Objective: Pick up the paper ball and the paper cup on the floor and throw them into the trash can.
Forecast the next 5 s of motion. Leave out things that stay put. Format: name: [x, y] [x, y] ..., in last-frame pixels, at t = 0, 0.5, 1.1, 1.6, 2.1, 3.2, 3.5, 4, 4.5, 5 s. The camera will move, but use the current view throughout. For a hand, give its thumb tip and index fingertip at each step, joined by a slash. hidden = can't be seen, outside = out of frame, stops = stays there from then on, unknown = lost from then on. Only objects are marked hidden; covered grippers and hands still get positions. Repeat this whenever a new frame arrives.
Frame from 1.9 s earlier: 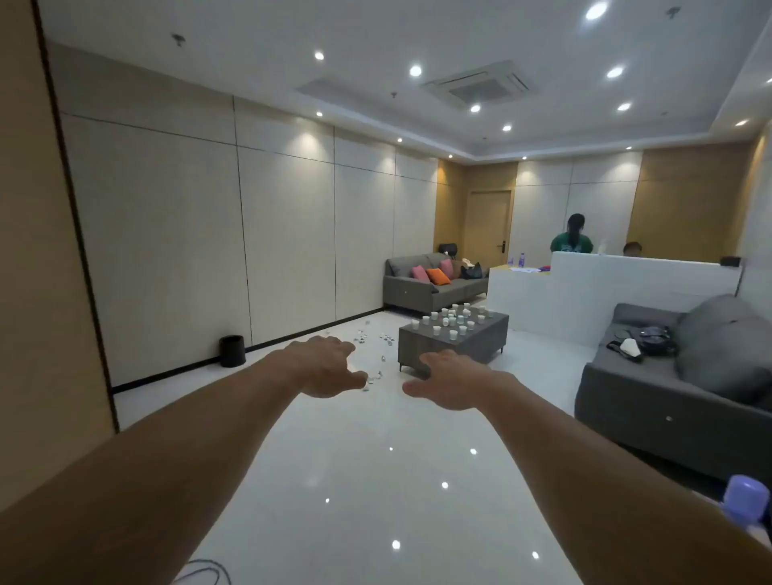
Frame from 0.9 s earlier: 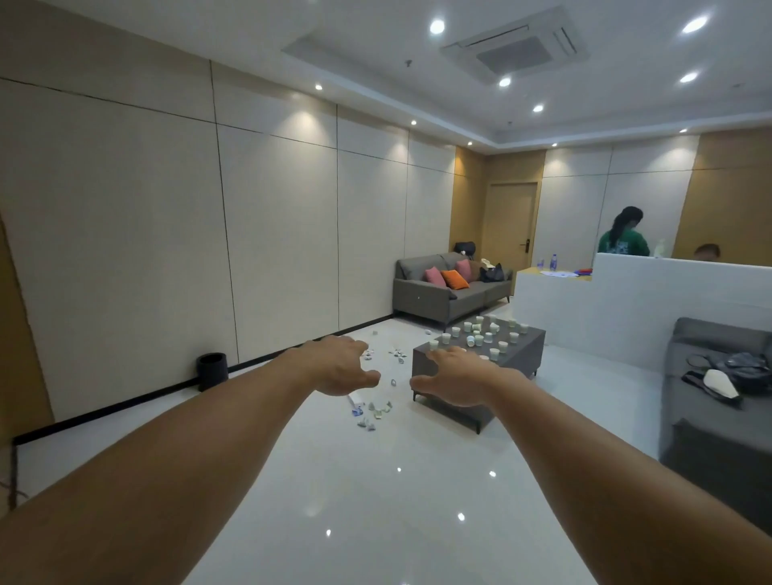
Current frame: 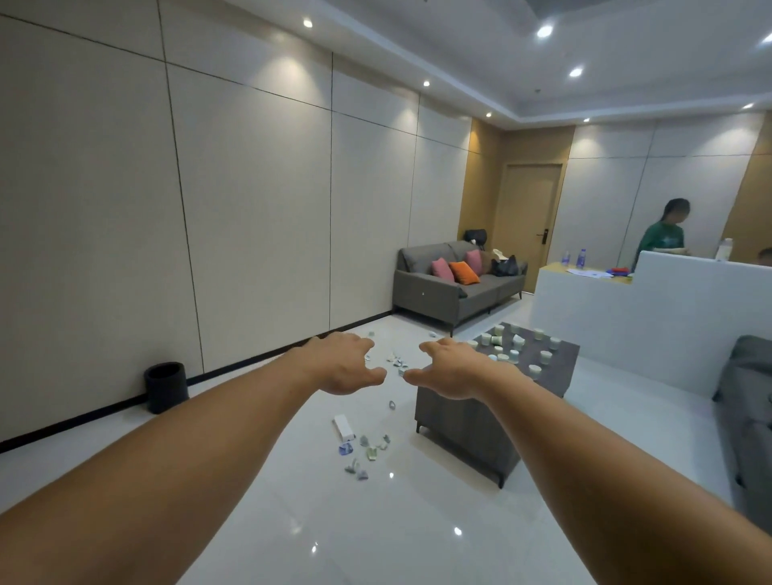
flattened light blue paper cup: [352, 467] [352, 467] [352, 467] [352, 467] [352, 467] [352, 469] [349, 456] [339, 465] [321, 414] [270, 339]
pale purple crumpled paper: [362, 475] [362, 475] [362, 475] [362, 475] [362, 475] hidden hidden [358, 476] [336, 411] [285, 330]
left hand: [385, 369]/[372, 336] [386, 309]/[374, 297] [384, 289]/[377, 282] [377, 295]/[371, 292] [366, 343]/[358, 344] [348, 458]/[342, 462] [350, 454]/[347, 453] [339, 460]/[336, 461] [319, 409]/[316, 409] [267, 335]/[265, 333]
right hand: [403, 370]/[423, 342] [400, 309]/[408, 296] [393, 290]/[400, 283] [383, 298]/[388, 294] [372, 344]/[373, 344] [353, 471]/[356, 463] [346, 457]/[348, 450] [359, 475]/[359, 474] [338, 411]/[334, 410] [289, 329]/[284, 328]

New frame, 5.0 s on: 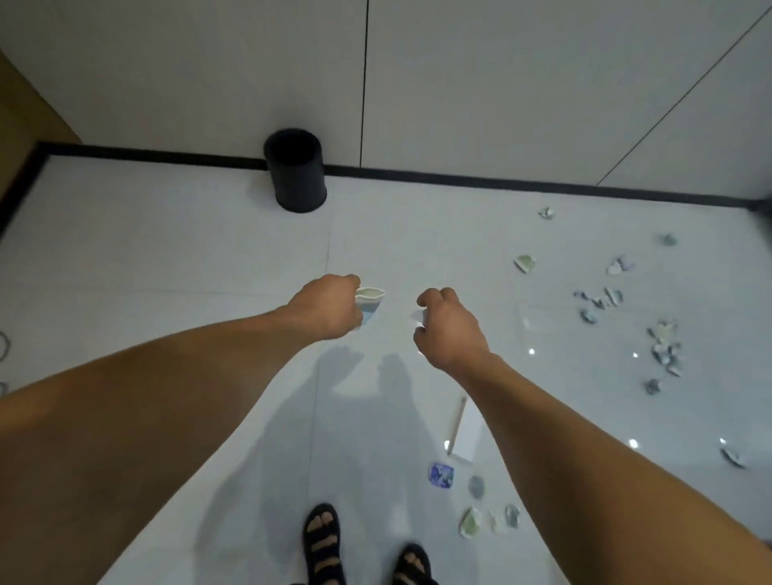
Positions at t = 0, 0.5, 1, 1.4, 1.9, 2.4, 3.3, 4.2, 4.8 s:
flattened light blue paper cup: [368, 304] [319, 118] [265, 54] [250, 47] [280, 117] [282, 148] [282, 148] hidden hidden
pale purple crumpled paper: [419, 317] [363, 125] [304, 22] [276, 20] [292, 94] hidden hidden hidden hidden
left hand: [353, 309]/[350, 299] [302, 113]/[296, 100] [256, 34]/[246, 27] [237, 21]/[232, 23] [272, 99]/[268, 102] [276, 134]/[267, 130] outside [419, 323]/[487, 332] [592, 429]/[638, 430]
right hand: [430, 325]/[422, 299] [372, 142]/[367, 119] [309, 40]/[307, 25] [278, 35]/[279, 25] [292, 102]/[294, 97] [290, 136]/[296, 129] [343, 20]/[373, 18] [383, 372]/[447, 421] [557, 495]/[612, 541]

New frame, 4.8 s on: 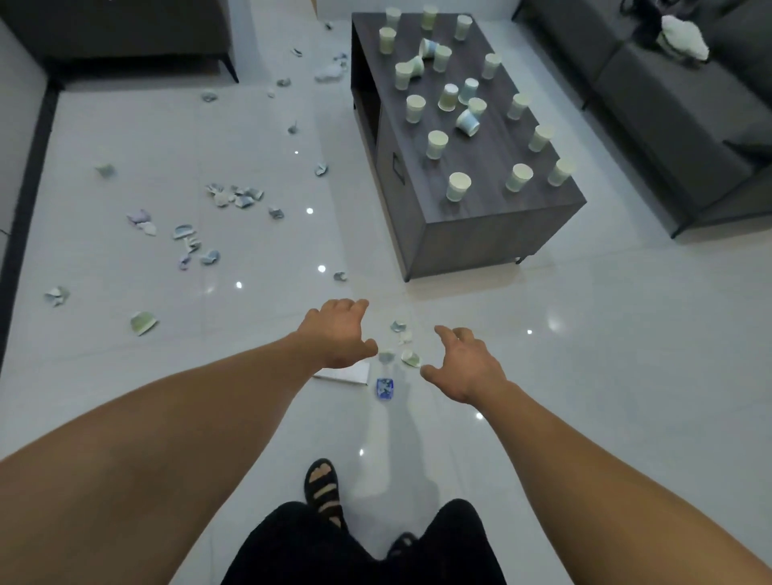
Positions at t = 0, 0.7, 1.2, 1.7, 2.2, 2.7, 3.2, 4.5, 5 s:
blue-purple printed wrapper: [385, 388] [385, 388] [383, 387] [385, 375] [363, 377] [311, 344] [200, 382] hidden hidden
crushed gray paper cup: [386, 357] [386, 357] [386, 357] [386, 357] [383, 363] [341, 323] [225, 333] hidden hidden
left hand: [374, 339]/[363, 299] [400, 343]/[383, 336] [379, 383]/[366, 380] [380, 374]/[379, 373] [361, 379]/[358, 380] [308, 350]/[305, 352] [192, 398]/[191, 403] unknown
right hand: [425, 363]/[439, 323] [425, 341]/[421, 323] [384, 386]/[382, 375] [390, 370]/[386, 360] [386, 362]/[380, 359] [350, 322]/[338, 319] [236, 327]/[219, 329] unknown

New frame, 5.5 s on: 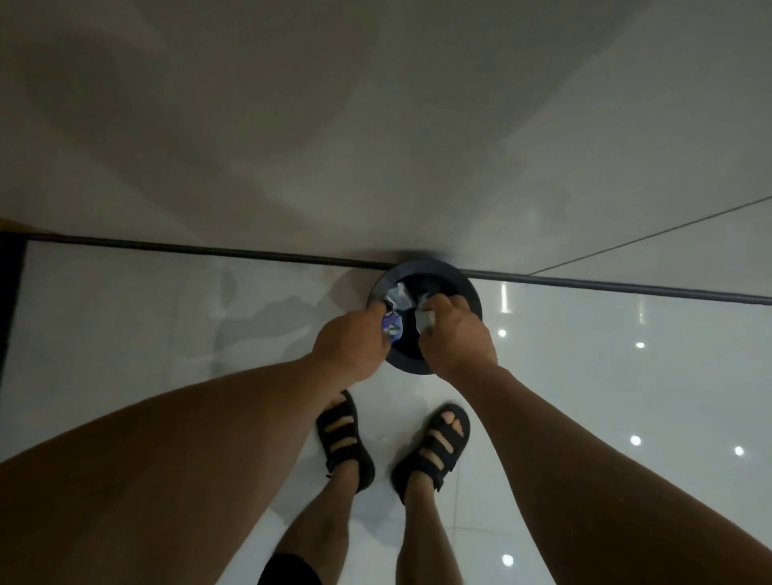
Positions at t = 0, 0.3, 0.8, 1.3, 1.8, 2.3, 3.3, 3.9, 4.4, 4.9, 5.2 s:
blue-purple printed wrapper: [392, 326] [405, 323] [405, 337] [404, 357] stops
crushed gray paper cup: [425, 320] [435, 326] [442, 339] hidden hidden hidden hidden hidden hidden hidden hidden
left hand: [384, 329]/[377, 321] [404, 342]/[397, 315] [429, 327]/[421, 274] outside unknown
right hand: [425, 331]/[430, 301] [425, 338]/[435, 311] [458, 347]/[478, 301] outside unknown

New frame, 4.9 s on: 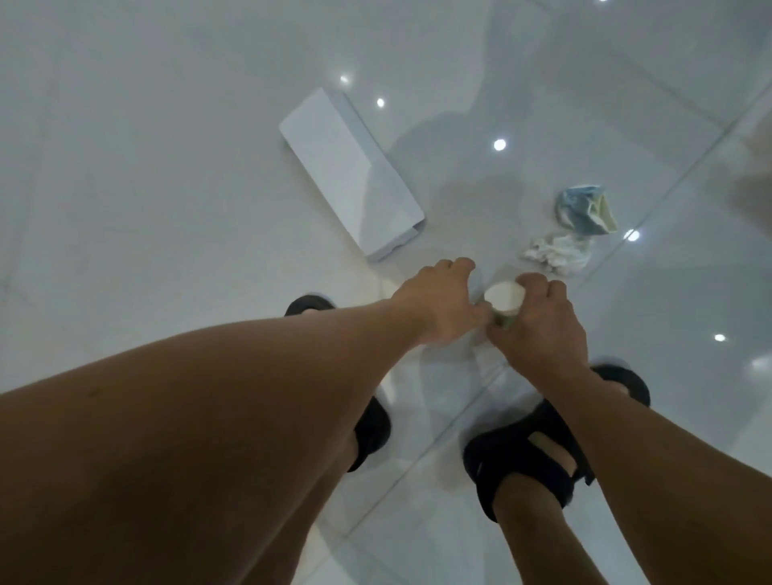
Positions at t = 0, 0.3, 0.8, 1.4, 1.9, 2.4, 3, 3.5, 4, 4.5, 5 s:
green and white paper cup: [504, 300] [514, 288] [459, 265] hidden hidden hidden hidden hidden outside outside hidden
crumpled white tissue: [558, 252] [558, 252] [525, 272] hidden hidden hidden hidden hidden outside outside outside
left hand: [495, 308]/[469, 261] [530, 313]/[509, 261] [474, 288]/[453, 248] unknown
right hand: [484, 318]/[524, 284] [481, 334]/[521, 257] [538, 274]/[536, 256] unknown

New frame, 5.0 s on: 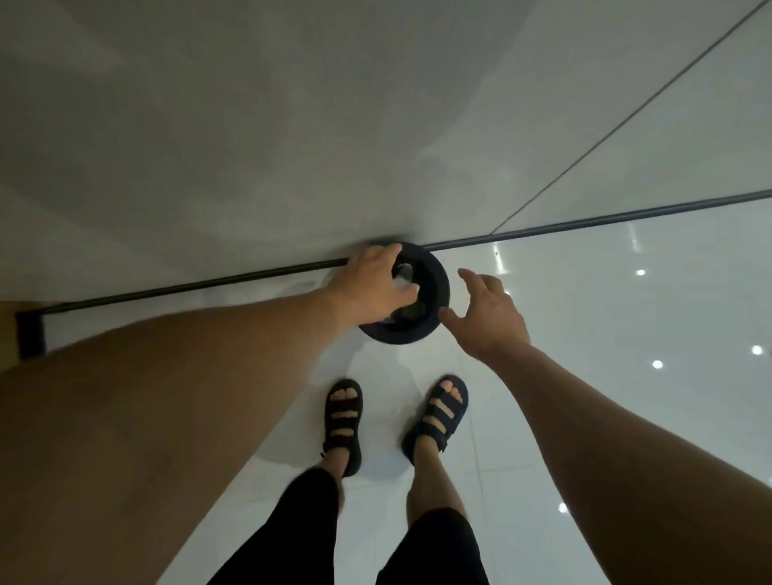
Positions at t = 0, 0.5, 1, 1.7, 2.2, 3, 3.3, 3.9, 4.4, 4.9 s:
left hand: [416, 287]/[396, 241] [573, 453]/[584, 307] unknown
right hand: [440, 305]/[462, 265] [653, 550]/[748, 474] unknown

